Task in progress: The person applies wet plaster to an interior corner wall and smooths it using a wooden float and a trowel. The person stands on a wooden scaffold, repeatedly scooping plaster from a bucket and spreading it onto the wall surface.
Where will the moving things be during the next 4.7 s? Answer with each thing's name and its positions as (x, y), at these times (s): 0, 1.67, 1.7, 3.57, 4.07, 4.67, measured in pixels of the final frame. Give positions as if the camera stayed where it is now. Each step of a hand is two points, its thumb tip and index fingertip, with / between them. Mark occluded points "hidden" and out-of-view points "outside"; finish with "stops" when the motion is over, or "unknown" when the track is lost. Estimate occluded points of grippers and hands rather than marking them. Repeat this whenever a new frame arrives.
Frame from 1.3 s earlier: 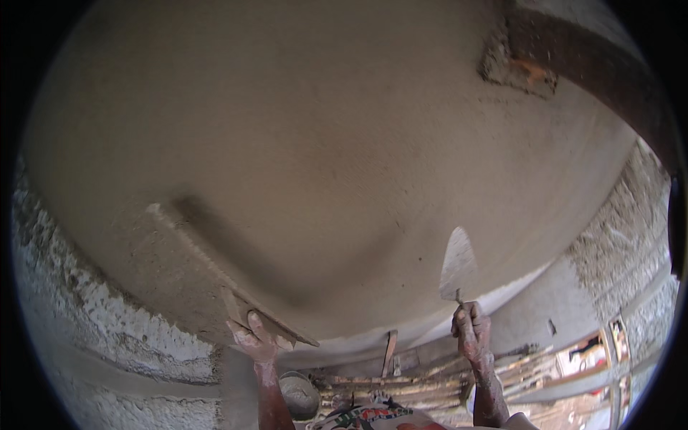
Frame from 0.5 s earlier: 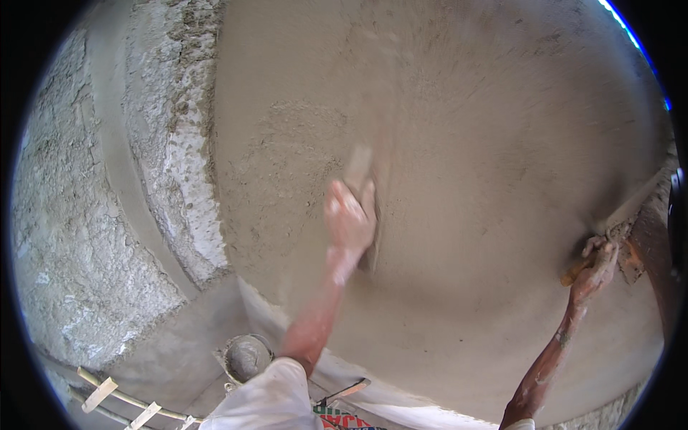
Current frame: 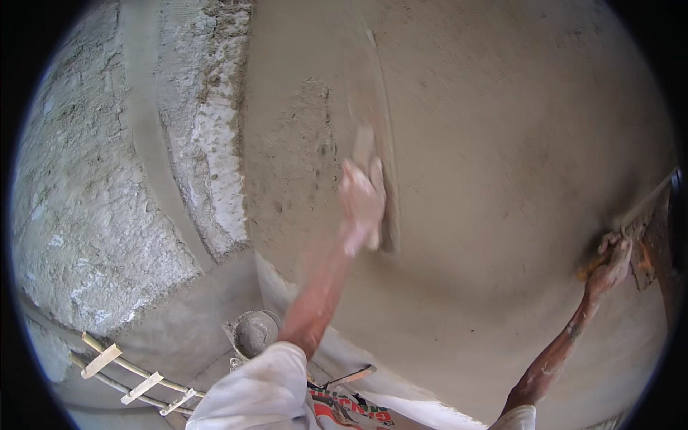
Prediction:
long wooden float: (371, 129) (314, 164) (295, 158) (267, 132) (261, 85) (264, 132)
pointed metal trowel: (634, 217) (623, 221) (618, 221) hidden hidden (609, 214)
left hand: (377, 167)/(345, 165) (324, 187)/(300, 192) (308, 172)/(286, 179) (263, 168)/(253, 167) (259, 104)/(241, 106) (270, 161)/(253, 165)
right hand: (625, 241)/(613, 241) (639, 247)/(625, 247) (639, 246)/(624, 249) unknown

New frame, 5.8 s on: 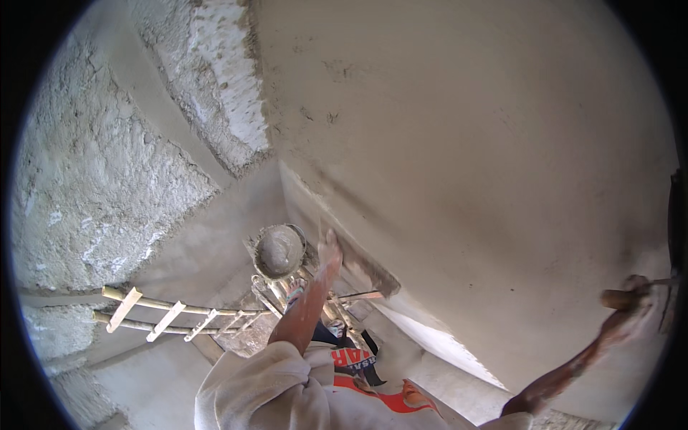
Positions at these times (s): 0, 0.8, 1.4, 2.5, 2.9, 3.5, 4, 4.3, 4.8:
long wooden float: (342, 247) (292, 319) (288, 303) (305, 325) (297, 323) (321, 336) (308, 336) (296, 337) (295, 335)
pointed metal trowel: (650, 286) (363, 333) (293, 258) stops
small plastic water scoop with red label: hidden hidden hidden (374, 394) (366, 400) (382, 408) (365, 336) (316, 282) (309, 284)
left hand: (336, 230)/(332, 233) (273, 307)/(280, 308) (274, 285)/(283, 292) (313, 315)/(310, 319) (307, 315)/(300, 314) (323, 333)/(321, 323) (299, 320)/(307, 323) (281, 323)/(293, 326) (281, 321)/(293, 323)
right hand: (644, 303)/(635, 290) (362, 335)/(363, 340) (331, 334)/(340, 326) (364, 399)/(362, 397) (361, 398)/(360, 396) (378, 415)/(376, 414) (367, 352)/(368, 343) (318, 295)/(319, 289) (313, 295)/(314, 291)

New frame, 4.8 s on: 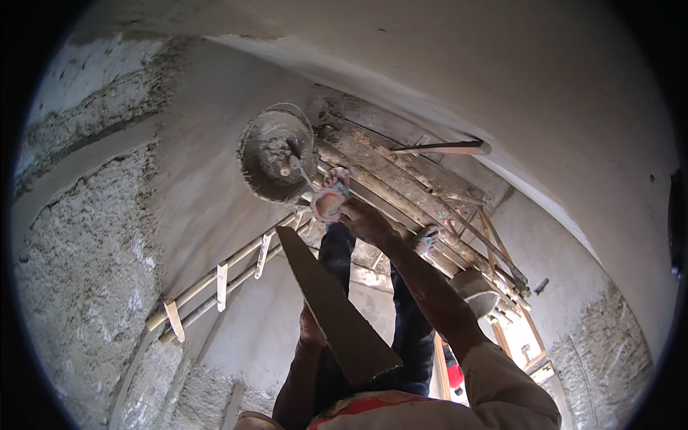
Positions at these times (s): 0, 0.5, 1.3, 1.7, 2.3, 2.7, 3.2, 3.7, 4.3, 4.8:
long wooden float: (335, 312) (354, 313) (355, 321) (352, 306) (315, 317) (292, 322) (307, 267) (310, 251) (294, 222) (280, 200)
pointed metal trowel: (288, 161) (288, 161) (288, 161) (288, 161) (288, 161) (288, 161) (288, 161) (304, 163) (282, 115) (303, 136)
small plastic water scoop with red label: (329, 204) (483, 306) hidden hidden hidden hidden hidden hidden hidden hidden
left hand: (305, 301)/(327, 291) (330, 294)/(347, 288) (318, 321)/(338, 314) (298, 301)/(312, 280) (255, 277)/(263, 251) (266, 335)/(270, 311) (288, 280)/(302, 270) (301, 250)/(313, 244) (291, 228)/(297, 223) (284, 206)/(292, 206)
right hand: (343, 219)/(341, 213) (479, 316)/(482, 314) (486, 311)/(493, 294) unknown

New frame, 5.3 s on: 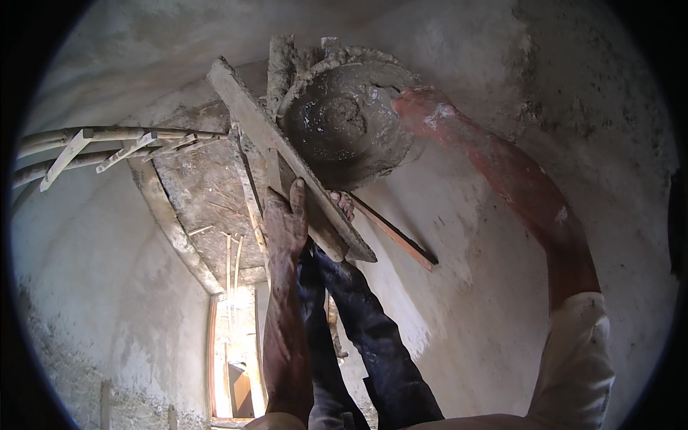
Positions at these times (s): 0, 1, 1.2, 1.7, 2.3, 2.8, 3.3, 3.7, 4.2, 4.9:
long wooden float: (290, 163) (285, 159) (276, 162) (261, 165) (265, 168) (327, 160) (299, 163) (290, 164) (190, 248) (217, 376)
pointed metal trowel: (387, 97) (342, 127) (383, 125) (370, 156) (368, 145) (357, 148) (351, 144) (373, 123) (354, 146) hidden
left hand: (301, 182)/(285, 186) (301, 178)/(281, 187) (302, 181)/(282, 190) (305, 181)/(283, 188) (306, 179)/(284, 191) (303, 179)/(281, 183) (306, 179)/(284, 185) (309, 176)/(289, 186) (213, 251)/(202, 251) (256, 350)/(247, 345)
right hand: (406, 120)/(406, 115) (365, 134)/(348, 144) (392, 152)/(391, 150) (402, 166)/(391, 149) (397, 162)/(391, 148) (384, 166)/(378, 149) (374, 169)/(371, 158) (378, 145)/(382, 135) (369, 172)/(372, 157) unknown

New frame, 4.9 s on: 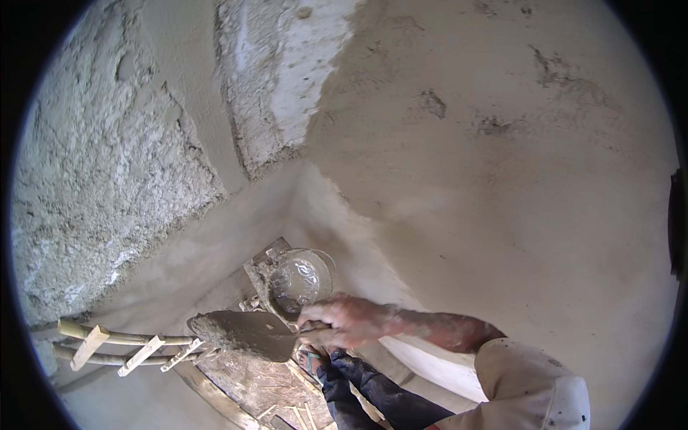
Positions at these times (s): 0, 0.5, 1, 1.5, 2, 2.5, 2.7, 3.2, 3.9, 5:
long wooden float: (277, 407) outside (284, 405) (332, 409) (317, 397) (316, 392) stops
pointed metal trowel: (263, 335) (395, 248) (359, 341) (365, 324) (349, 320) (380, 327) (345, 296) (307, 273) (298, 299) (365, 130)
left hand: (310, 417)/(308, 424) outside (297, 412)/(291, 420) (339, 399)/(341, 404) (313, 351)/(304, 351) (301, 371)/(302, 370) (280, 335)/(279, 332) (276, 308)/(274, 306) (274, 313)/(272, 312) (343, 403)/(323, 404)
right hand: (311, 332)/(306, 321) (420, 263)/(420, 270) (374, 352)/(376, 352) (375, 335)/(379, 335) (360, 330)/(364, 330) (388, 340)/(393, 340) (364, 309)/(364, 302) (324, 282)/(323, 278) (313, 306)/(313, 299) (371, 168)/(372, 172)

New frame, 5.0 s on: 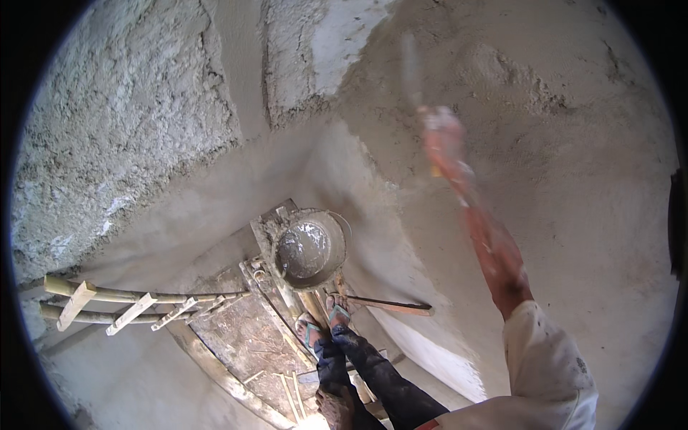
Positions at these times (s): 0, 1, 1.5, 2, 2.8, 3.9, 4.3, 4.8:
pointed metal trowel: (415, 86) (312, 242) (304, 262) (303, 259) (271, 303) (412, 386) (405, 363) (392, 312)
left hand: (342, 386)/(320, 384) (353, 387)/(325, 387) (350, 384)/(323, 382) (349, 385)/(324, 384) (344, 384)/(324, 383) (356, 277)/(346, 257) (339, 273)/(319, 255) (314, 286)/(310, 283)
right hand: (417, 128)/(416, 133) (326, 257)/(321, 248) (319, 268)/(318, 263) (322, 261)/(323, 254) (298, 307)/(296, 295) (418, 398)/(421, 399) (409, 379)/(411, 380) (398, 332)/(400, 332)

